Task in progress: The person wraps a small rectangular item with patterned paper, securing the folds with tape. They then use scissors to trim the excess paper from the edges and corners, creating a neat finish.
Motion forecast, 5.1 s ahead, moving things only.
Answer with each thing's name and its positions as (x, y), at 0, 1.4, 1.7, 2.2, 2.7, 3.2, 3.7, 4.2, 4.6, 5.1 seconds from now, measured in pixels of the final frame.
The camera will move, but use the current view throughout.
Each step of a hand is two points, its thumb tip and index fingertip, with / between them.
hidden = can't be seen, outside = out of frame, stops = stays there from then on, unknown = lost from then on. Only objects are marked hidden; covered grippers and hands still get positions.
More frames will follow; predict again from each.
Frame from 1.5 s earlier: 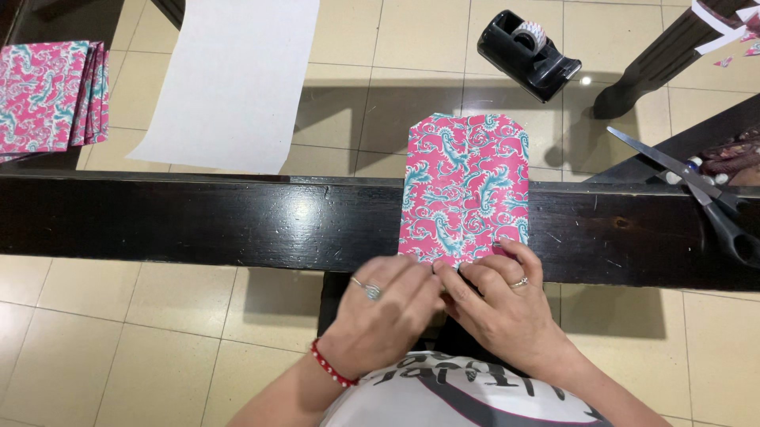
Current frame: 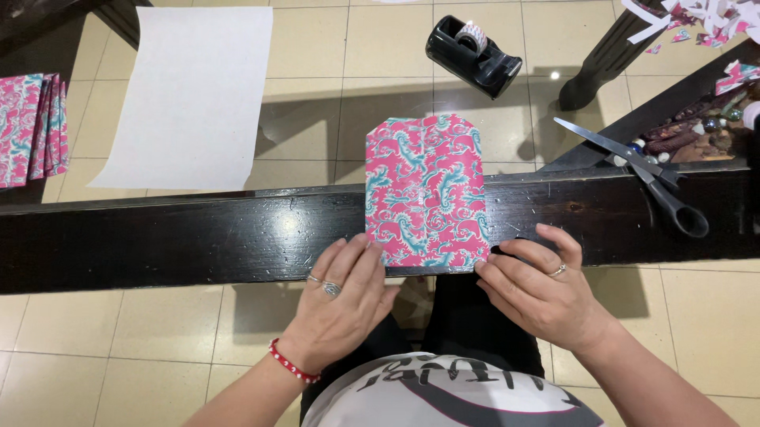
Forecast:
black tape dispenser: (473, 56) (413, 146) (396, 182) (389, 184) (388, 180) (390, 180) (393, 181) (391, 181) (391, 178) (511, 96)
piece of clear tape: hidden hidden hidden hidden hidden hidden (452, 205) (454, 190) (461, 189) (472, 188)
left hand: (398, 286)/(383, 257) (445, 278)/(432, 243) (442, 284)/(430, 251) (445, 244)/(422, 209) (435, 222)/(421, 202) (435, 223)/(421, 202) (438, 221)/(421, 202) (437, 221)/(420, 202) (442, 249)/(415, 232) (461, 281)/(440, 248)
right hand: (478, 277)/(480, 268) (427, 188)/(447, 105) (405, 225)/(426, 150) (438, 191)/(441, 187) (432, 191)/(441, 188) (445, 194)/(451, 198) (454, 210)/(458, 209) (465, 186)/(464, 180) (386, 208)/(408, 158) (508, 119)/(534, 79)

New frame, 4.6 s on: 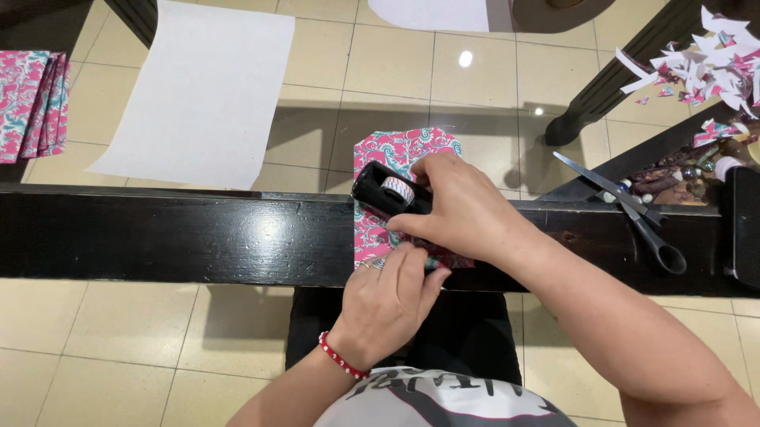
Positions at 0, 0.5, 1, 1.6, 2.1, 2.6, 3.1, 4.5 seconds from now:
black tape dispenser: (398, 197) (515, 131) stops
piece of clear tape: (466, 213) (476, 213) (488, 214) (462, 246) (453, 245) (447, 246) (439, 247) hidden
left hand: (445, 270)/(421, 251) (459, 302)/(442, 268) (453, 294)/(444, 266) (454, 294)/(447, 265) (454, 296)/(447, 265) (454, 296)/(447, 263) (453, 297)/(446, 264) (444, 298)/(446, 265)
right hand: (393, 225)/(416, 179) (510, 152)/(536, 119) (502, 211)/(500, 210) (467, 250)/(471, 241) (461, 253)/(463, 241) (456, 254)/(458, 242) (459, 250)/(457, 242) (511, 163)/(550, 96)

